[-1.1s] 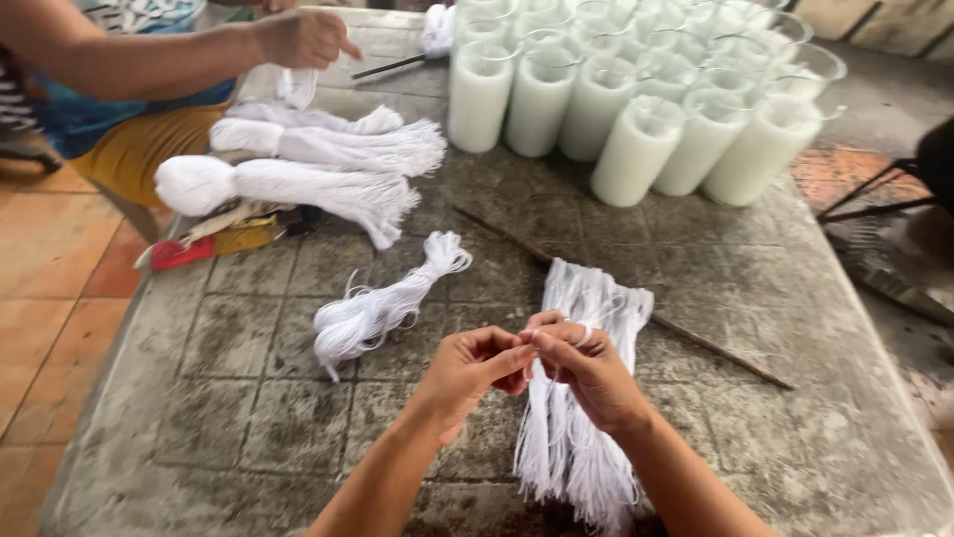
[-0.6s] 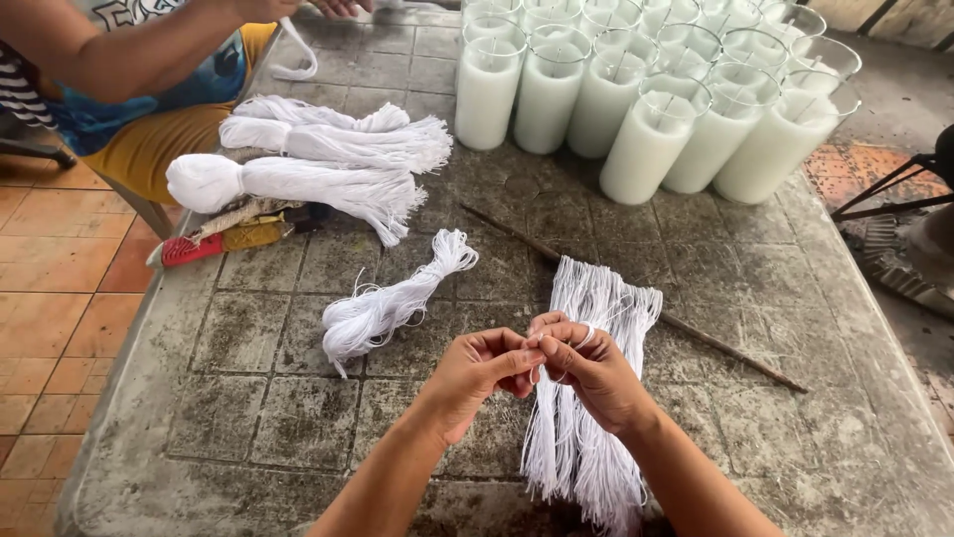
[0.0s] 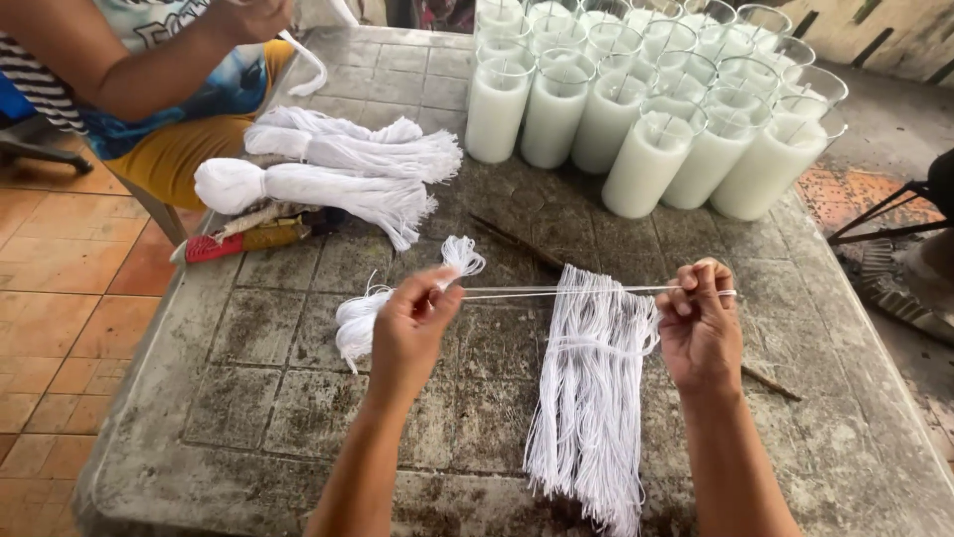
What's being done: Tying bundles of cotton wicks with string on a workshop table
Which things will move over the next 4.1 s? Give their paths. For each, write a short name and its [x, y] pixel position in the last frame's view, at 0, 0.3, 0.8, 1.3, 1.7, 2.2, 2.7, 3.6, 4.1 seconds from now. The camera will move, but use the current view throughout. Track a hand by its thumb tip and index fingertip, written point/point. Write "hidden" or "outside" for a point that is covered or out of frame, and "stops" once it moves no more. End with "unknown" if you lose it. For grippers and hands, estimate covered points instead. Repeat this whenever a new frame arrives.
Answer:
white cotton string: [569, 292] [566, 294] [511, 311] [541, 350] [565, 345] [547, 361] [541, 339] [553, 339] [540, 339]
left hand: [461, 300]/[455, 284] [449, 294]/[449, 298] [410, 281]/[409, 280] [544, 345]/[539, 342] [561, 362]/[575, 365] [541, 357]/[555, 345] [516, 339]/[519, 341] [544, 341]/[542, 329] [517, 327]/[521, 331]
right hand: [713, 268]/[704, 269] [694, 271]/[684, 274] [586, 327]/[580, 326] [531, 358]/[529, 351] [565, 336]/[561, 326] [570, 381]/[567, 374] [561, 350]/[563, 344] [566, 337]/[553, 348] [554, 339]/[554, 357]

